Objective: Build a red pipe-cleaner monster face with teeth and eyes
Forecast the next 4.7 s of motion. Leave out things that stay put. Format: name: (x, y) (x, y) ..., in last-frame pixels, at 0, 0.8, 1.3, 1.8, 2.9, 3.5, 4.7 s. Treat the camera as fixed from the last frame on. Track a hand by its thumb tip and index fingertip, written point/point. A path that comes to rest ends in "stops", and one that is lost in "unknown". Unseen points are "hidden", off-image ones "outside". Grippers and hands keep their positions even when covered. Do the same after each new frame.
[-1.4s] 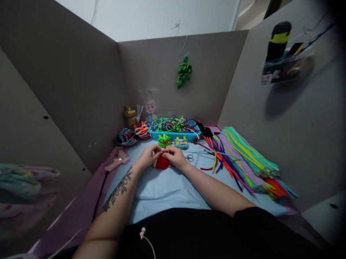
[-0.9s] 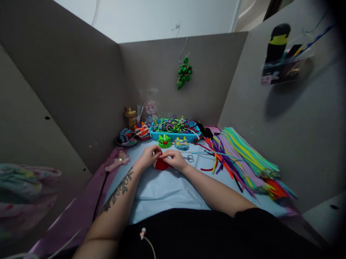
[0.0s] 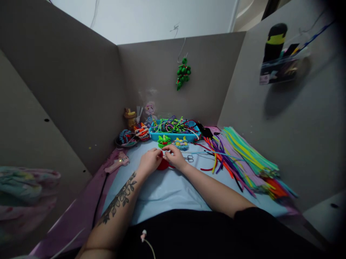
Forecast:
right hand: (167, 153)/(162, 151) (163, 155)/(161, 156) (162, 157)/(159, 157) (161, 157)/(158, 153) (163, 158)/(163, 160) (163, 156)/(163, 155) (161, 155)/(163, 157)

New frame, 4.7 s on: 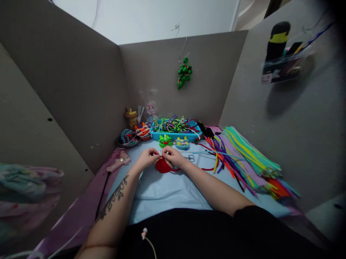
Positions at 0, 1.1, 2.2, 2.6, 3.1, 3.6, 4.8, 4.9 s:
right hand: (162, 155)/(164, 156) (163, 157)/(162, 156) (165, 157)/(164, 155) (166, 159)/(166, 160) (165, 162)/(166, 163) (164, 162)/(166, 163) (167, 154)/(164, 158) (167, 153)/(164, 154)

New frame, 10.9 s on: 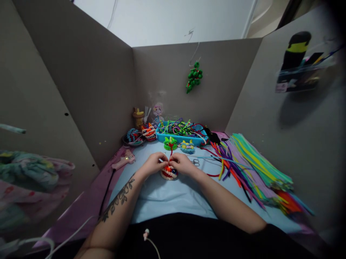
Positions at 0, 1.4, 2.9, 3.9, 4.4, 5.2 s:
left hand: (166, 163)/(168, 163) (166, 162)/(168, 163) (165, 164)/(169, 156) (165, 155)/(165, 155) (170, 162)/(171, 163) (171, 162)/(173, 164)
right hand: (171, 163)/(169, 164) (173, 164)/(170, 163) (173, 163)/(172, 164) (174, 162)/(172, 162) (173, 161)/(174, 158) (177, 163)/(175, 160)

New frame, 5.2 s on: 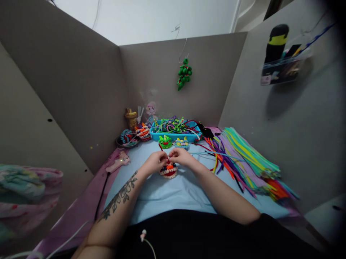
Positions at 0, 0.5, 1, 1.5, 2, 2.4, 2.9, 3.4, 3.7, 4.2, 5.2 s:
red pipe-cleaner monster face: (168, 170) (168, 170) (169, 170) (169, 170) (168, 170) (168, 170) (166, 169) (164, 168) (164, 168) (166, 170) (162, 116)
left hand: (165, 161)/(167, 162) (163, 160)/(165, 161) (163, 161)/(166, 162) (164, 162)/(166, 163) (160, 158)/(160, 162) (159, 158)/(161, 159) (165, 159)/(164, 152) (163, 158)/(161, 151) (165, 158)/(162, 151) (166, 160)/(164, 158) (148, 146)/(147, 145)
right hand: (171, 161)/(169, 158) (168, 162)/(169, 163) (167, 159)/(166, 159) (167, 158)/(166, 158) (167, 160)/(166, 161) (164, 149)/(165, 148) (158, 145)/(158, 146) (160, 143)/(159, 145) (159, 141)/(162, 145) (159, 140)/(163, 142) (160, 81)/(161, 83)

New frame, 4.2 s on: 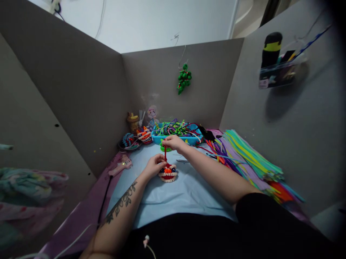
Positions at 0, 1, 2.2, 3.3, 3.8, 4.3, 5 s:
red pipe-cleaner monster face: (168, 173) (163, 119) (163, 163) (160, 164) (160, 163) (160, 160) (160, 160)
loose red pipe cleaner: (205, 150) (205, 150) (205, 150) (205, 150) (205, 150) (199, 145) (189, 149)
left hand: (168, 163)/(166, 161) (151, 149)/(149, 148) (145, 149)/(145, 148) (153, 156)/(155, 155) (155, 157)/(157, 156) (151, 154)/(152, 152) (178, 159)/(179, 153)
right hand: (161, 142)/(165, 145) (161, 87)/(163, 88) (154, 134)/(157, 136) (162, 153)/(159, 152) (160, 153)/(159, 155) (203, 148)/(202, 150) (193, 149)/(190, 149)

